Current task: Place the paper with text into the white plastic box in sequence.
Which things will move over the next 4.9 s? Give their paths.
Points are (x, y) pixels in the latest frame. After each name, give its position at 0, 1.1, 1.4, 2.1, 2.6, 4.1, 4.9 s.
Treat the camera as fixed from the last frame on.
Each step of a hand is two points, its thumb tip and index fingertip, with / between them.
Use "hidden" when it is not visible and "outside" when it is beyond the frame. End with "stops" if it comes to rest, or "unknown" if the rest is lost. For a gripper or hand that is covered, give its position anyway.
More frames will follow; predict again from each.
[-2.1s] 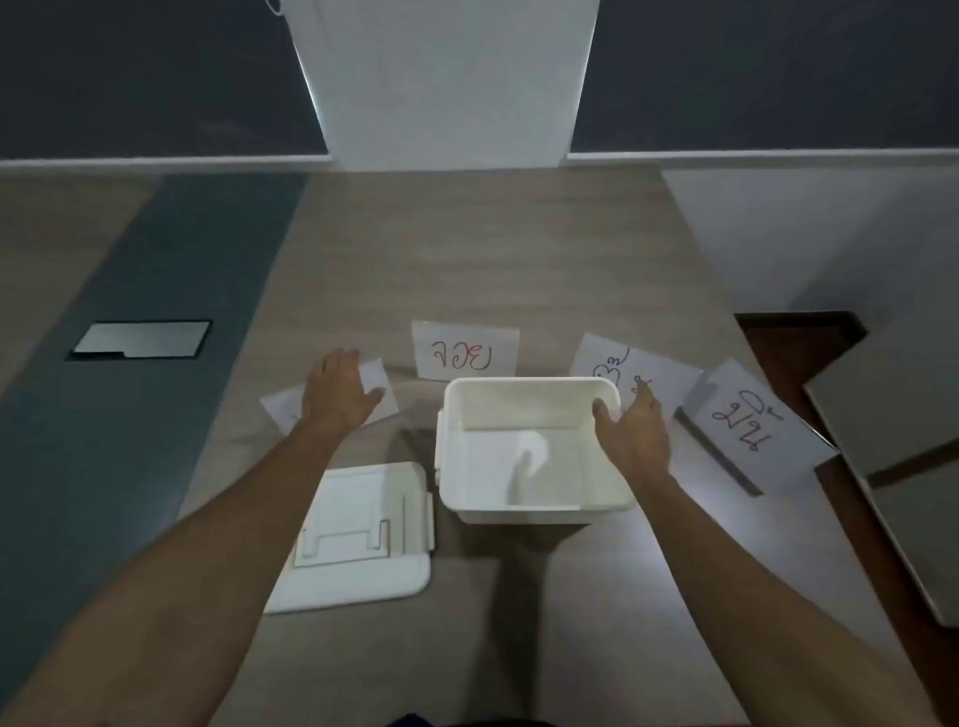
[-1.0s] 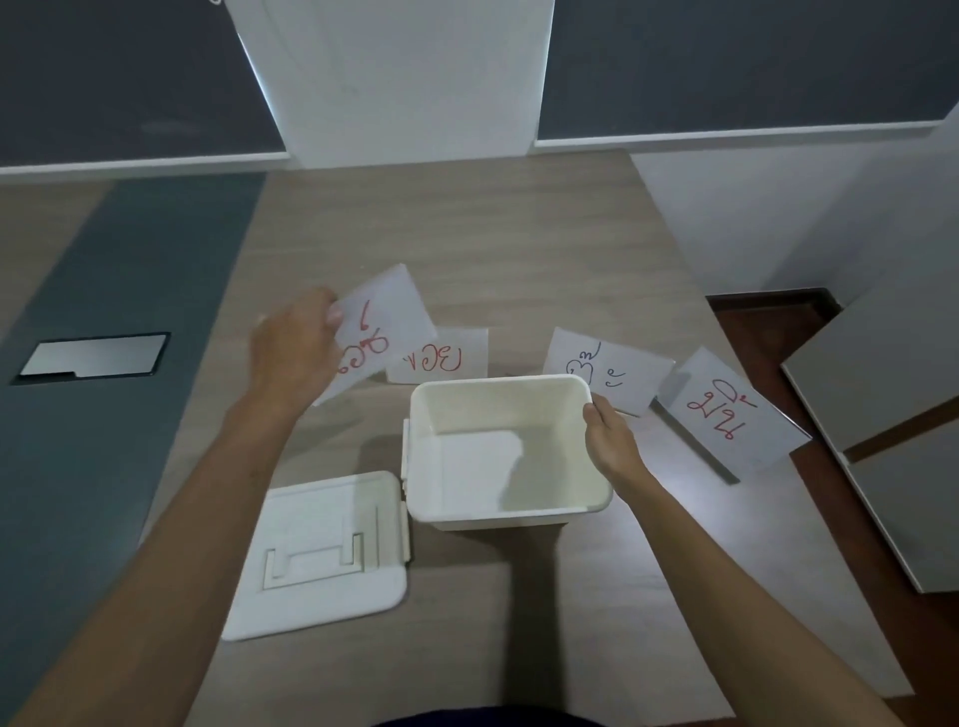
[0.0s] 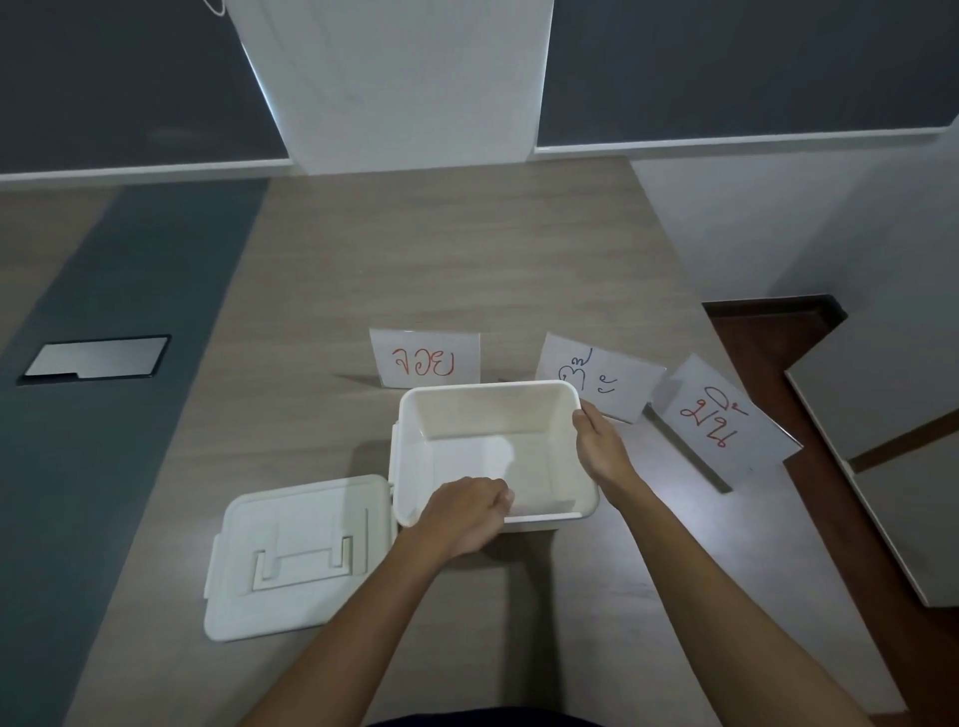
paper name card with red text จอย: (426, 360) (426, 360) (426, 360) (436, 319) (496, 426) (494, 510) (494, 510)
paper name card with dark text: (599, 378) (599, 378) (599, 378) (599, 378) (599, 378) (599, 378) (580, 358)
left hand: (503, 491)/(501, 506) (405, 437)/(393, 408) stops
right hand: (581, 410)/(566, 400) (539, 373)/(551, 347) (449, 341)/(456, 313) (478, 308)/(475, 300) (541, 416)/(533, 402) (529, 403)/(527, 402) (614, 347)/(605, 338)

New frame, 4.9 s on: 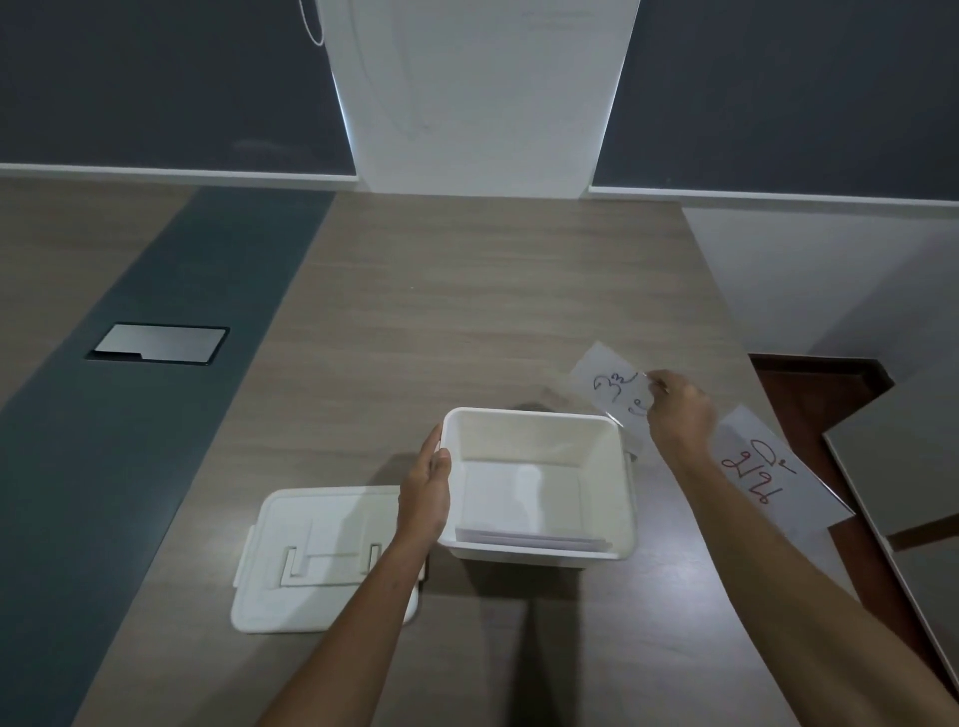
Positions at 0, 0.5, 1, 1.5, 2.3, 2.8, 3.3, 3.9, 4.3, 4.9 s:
paper name card with dark text: (626, 396) (551, 407) (531, 513) (516, 534) (539, 532) (539, 532) (539, 532) (539, 532) hidden hidden
paper name card with red text มิ้น: (772, 475) (772, 475) (772, 475) (772, 475) (772, 475) (772, 475) (725, 456) (576, 417) (546, 505) (536, 527)
left hand: (442, 453)/(443, 425) (442, 450)/(444, 423) (443, 452)/(442, 425) (442, 451)/(443, 424) (442, 452)/(442, 424) (456, 451)/(455, 424) (464, 449)/(463, 422) stops
right hand: (663, 389)/(654, 378) (608, 408)/(596, 393) (562, 494)/(544, 484) (539, 526)/(526, 529) (566, 464)/(559, 455) (726, 457)/(773, 423) (743, 446)/(738, 427) (607, 406)/(598, 378) (548, 484)/(531, 468) (522, 526)/(518, 516)

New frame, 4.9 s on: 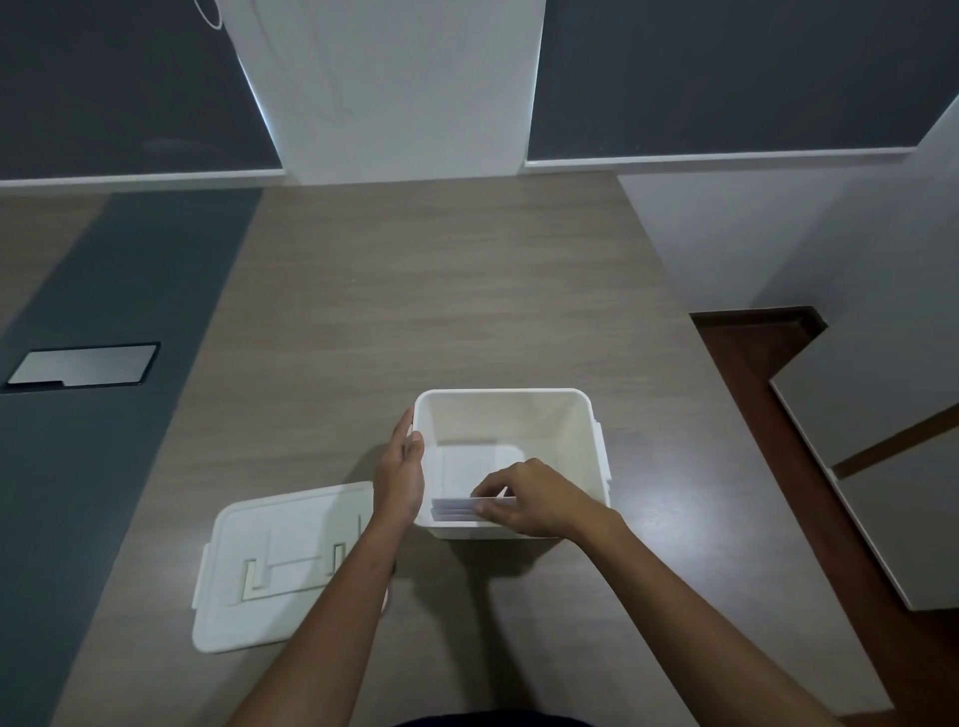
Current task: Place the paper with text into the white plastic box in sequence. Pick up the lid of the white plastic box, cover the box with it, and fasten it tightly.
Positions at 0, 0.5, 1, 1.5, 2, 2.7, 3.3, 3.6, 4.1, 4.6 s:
white plastic box lid: (289, 565) (289, 565) (289, 565) (289, 565) (296, 544) (392, 401) (500, 450) (496, 463) stops
left hand: (414, 435)/(411, 409) (410, 437)/(408, 412) (356, 464)/(349, 455) (288, 571)/(199, 597) (276, 561)/(203, 588) (356, 424)/(285, 442) (472, 462)/(395, 464) (469, 474)/(388, 470) (460, 448)/(414, 407) (446, 442)/(383, 422)
right hand: (477, 504)/(474, 495) (513, 453)/(520, 427) (543, 451)/(573, 412) (542, 449)/(571, 413) (543, 447)/(573, 412) (559, 423)/(571, 391) (578, 440)/(595, 411) (572, 450)/(582, 426) (553, 429)/(573, 391) (558, 426)/(601, 403)

